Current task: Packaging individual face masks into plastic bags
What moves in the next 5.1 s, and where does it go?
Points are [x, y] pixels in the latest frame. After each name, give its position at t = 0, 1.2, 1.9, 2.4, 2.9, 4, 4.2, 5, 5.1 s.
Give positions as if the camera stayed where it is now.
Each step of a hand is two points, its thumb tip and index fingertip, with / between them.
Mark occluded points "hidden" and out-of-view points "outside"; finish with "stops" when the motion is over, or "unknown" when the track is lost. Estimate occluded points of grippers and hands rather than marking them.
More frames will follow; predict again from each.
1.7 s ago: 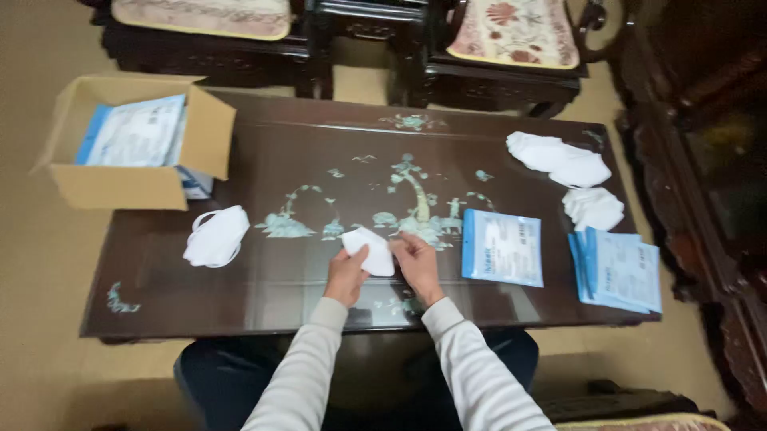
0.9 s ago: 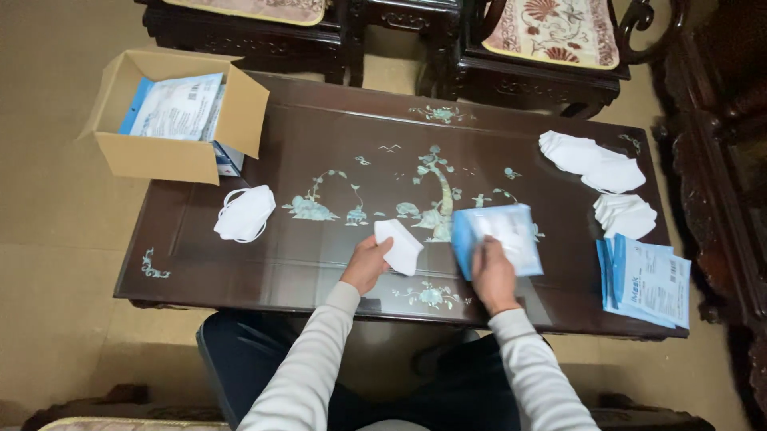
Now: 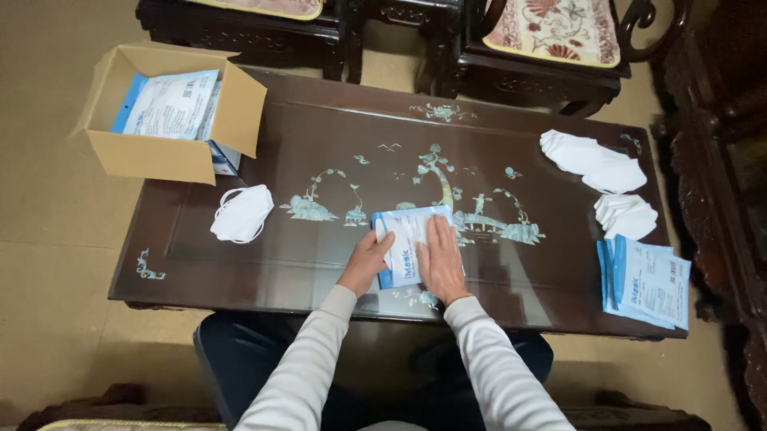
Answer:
blue and white plastic mask bag: [415, 245] [415, 244] [445, 243] [513, 246] stops
white folded face mask: [242, 213] [242, 213] [242, 213] [242, 213] [247, 209] [399, 222] [399, 224] [398, 248] [395, 252]
left hand: [396, 232]/[392, 234] [407, 236]/[402, 237] [368, 237]/[367, 230] [325, 220]/[327, 221] [240, 226]/[220, 209] [392, 233]/[390, 236] [391, 234]/[389, 237] [387, 247]/[392, 243] [382, 229]/[385, 227]
right hand: [419, 245]/[429, 219] [414, 246]/[420, 222] [439, 243]/[447, 221] [510, 245]/[516, 229] [508, 244]/[515, 228] [404, 229]/[403, 235] [403, 237]/[402, 238] [411, 236]/[406, 234] [405, 240]/[406, 235]

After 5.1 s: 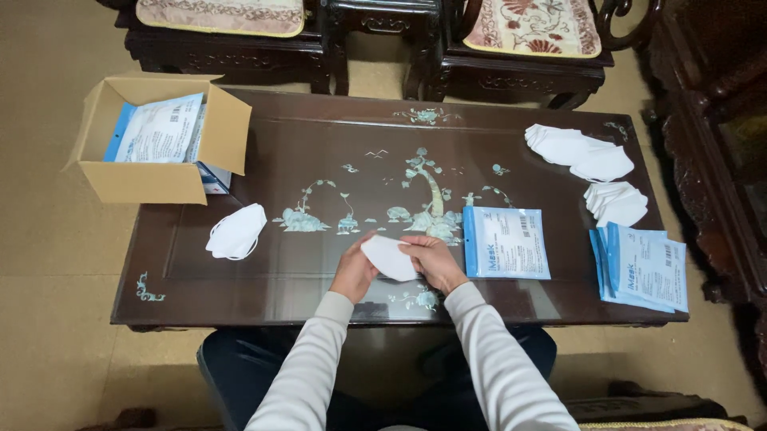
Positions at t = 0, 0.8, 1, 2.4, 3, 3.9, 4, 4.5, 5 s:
blue and white plastic mask bag: [506, 243] [507, 243] [506, 242] [412, 246] [412, 248] [412, 254] [428, 246] [507, 244] [507, 244]
white folded face mask: [389, 257] [387, 249] [388, 248] [397, 241] hidden hidden hidden hidden hidden
white folded face mask: [236, 230] [236, 230] [236, 230] [236, 230] [236, 230] [236, 230] [236, 230] [238, 231] [369, 236]
left hand: [375, 236]/[378, 234] [389, 240]/[383, 239] [388, 240]/[384, 239] [415, 246]/[401, 250] [402, 247]/[399, 244] [360, 240]/[358, 232] [316, 234]/[316, 239] [228, 250]/[207, 232] [351, 240]/[347, 236]
right hand: [398, 245]/[400, 240] [470, 245]/[490, 232] [477, 243]/[485, 242] [413, 252]/[419, 224] [411, 253]/[417, 226] [404, 260]/[411, 232] [419, 252]/[429, 226] [497, 242]/[508, 225] [412, 233]/[400, 235]

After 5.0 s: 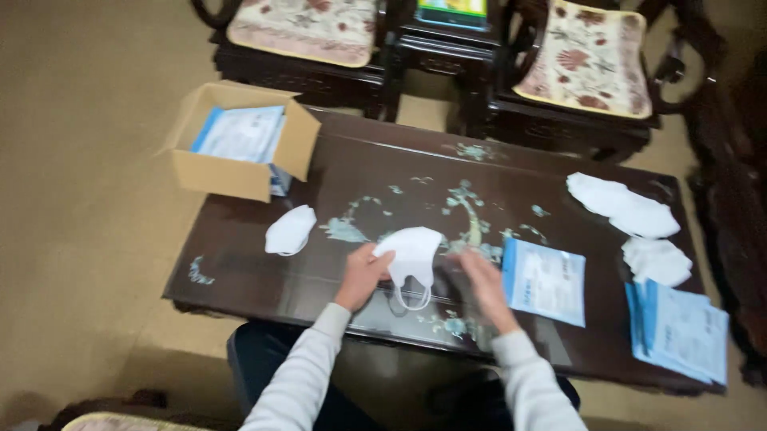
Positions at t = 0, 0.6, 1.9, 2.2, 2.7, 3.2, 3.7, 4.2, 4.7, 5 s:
blue and white plastic mask bag: [544, 281] [544, 281] [546, 278] [547, 278] [498, 268] [449, 271] stops
white folded face mask: [409, 254] [426, 248] [417, 264] [417, 265] [435, 273] [414, 267] hidden hidden hidden hidden
left hand: [392, 254]/[388, 250] [420, 259]/[417, 261] [418, 257]/[413, 258] [416, 258]/[411, 257] [433, 267]/[429, 266] [412, 258]/[414, 261] [445, 263]/[434, 257] stops
right hand: [456, 255]/[442, 255] [428, 262]/[428, 265] [517, 270]/[538, 262] [516, 277]/[527, 276] [484, 275]/[486, 274] [430, 274]/[437, 270] [447, 270]/[457, 248] [444, 273]/[454, 250] [443, 274]/[452, 250] [440, 275]/[447, 250]

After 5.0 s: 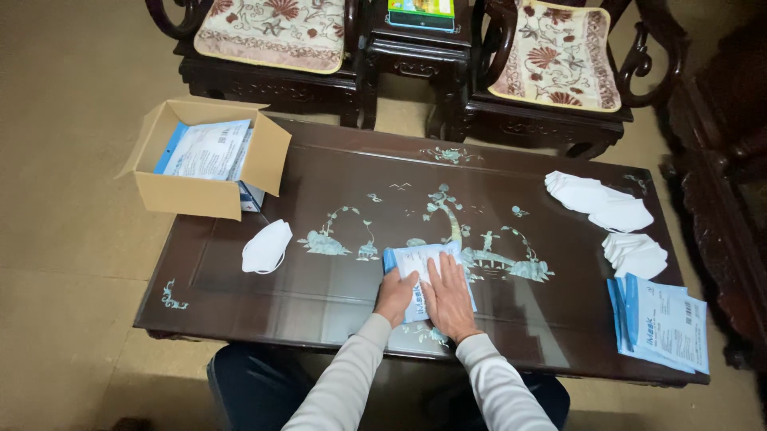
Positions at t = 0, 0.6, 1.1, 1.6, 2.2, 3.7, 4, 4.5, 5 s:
blue and white plastic mask bag: [428, 281] [463, 281] [524, 286] [524, 287] [524, 287] [524, 287] [524, 285] [502, 278] [437, 280]
white folded face mask: [266, 245] [266, 245] [270, 243] [334, 245] [409, 260] [402, 275] stops
left hand: [422, 270]/[415, 270] [333, 260]/[326, 256] [268, 263]/[244, 247] [320, 255]/[315, 256] [406, 273]/[402, 274] [403, 271]/[396, 271] [403, 271]/[397, 270] [403, 273]/[401, 272] [406, 277]/[401, 277]
right hand: [423, 285]/[429, 259] [455, 285]/[460, 263] [518, 286]/[524, 267] [490, 275]/[502, 261] [415, 276]/[413, 278] [444, 267]/[450, 265] [491, 278]/[514, 271] [487, 280]/[491, 277] [417, 286]/[421, 288]

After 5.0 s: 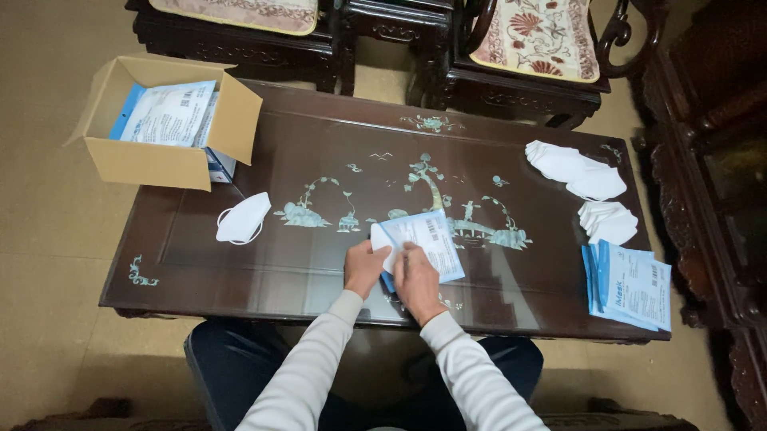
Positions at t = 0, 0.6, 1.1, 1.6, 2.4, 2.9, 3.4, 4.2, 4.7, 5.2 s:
blue and white plastic mask bag: [419, 249] [418, 250] [418, 251] [418, 253] [447, 248] [467, 219] [494, 248] stops
white folded face mask: [243, 218] [243, 218] [243, 218] [243, 218] [245, 211] [254, 207] [388, 227] [385, 234] [379, 240] [384, 245]
left hand: [388, 248]/[383, 248] [420, 241]/[390, 243] [404, 248]/[397, 256] [407, 242]/[400, 246] [257, 225]/[238, 218] [242, 225]/[232, 220] [374, 231]/[375, 232] [382, 246]/[379, 238] [381, 233]/[377, 235] [381, 238]/[380, 238]
right hand: [400, 255]/[404, 258] [415, 251]/[429, 224] [415, 253]/[427, 225] [412, 252]/[418, 228] [440, 248]/[449, 226] [457, 217]/[457, 205] [393, 234]/[396, 243] [403, 238]/[397, 241] [401, 238]/[406, 232] [457, 247]/[477, 238]

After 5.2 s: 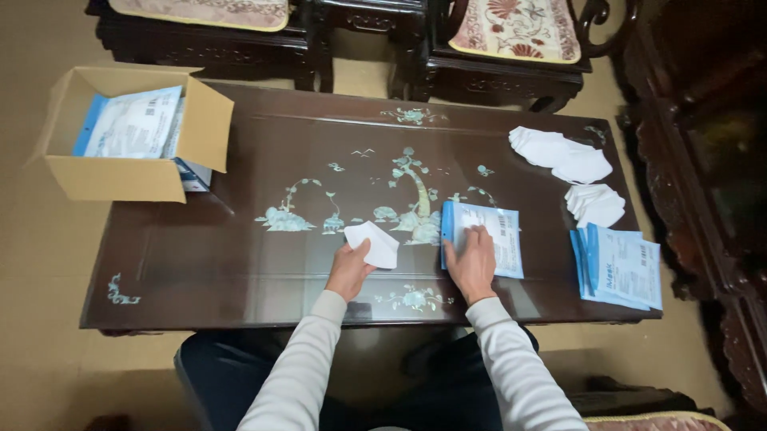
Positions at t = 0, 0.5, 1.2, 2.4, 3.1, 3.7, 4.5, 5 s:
blue and white plastic mask bag: [482, 239] [445, 238] [402, 249] [403, 246] [405, 236] [137, 117] hidden hidden
white folded face mask: [373, 244] [393, 251] [371, 250] hidden hidden hidden hidden hidden
left hand: [369, 238]/[369, 238] [391, 243]/[389, 245] [366, 223]/[376, 237] [394, 239]/[388, 239] [380, 239]/[365, 232] [100, 115]/[77, 87] unknown
right hand: [446, 242]/[466, 232] [435, 245]/[438, 244] [408, 245]/[417, 222] [405, 250]/[412, 223] [420, 243]/[429, 224] [427, 250]/[443, 227] [418, 239]/[436, 221] [603, 223]/[617, 193]

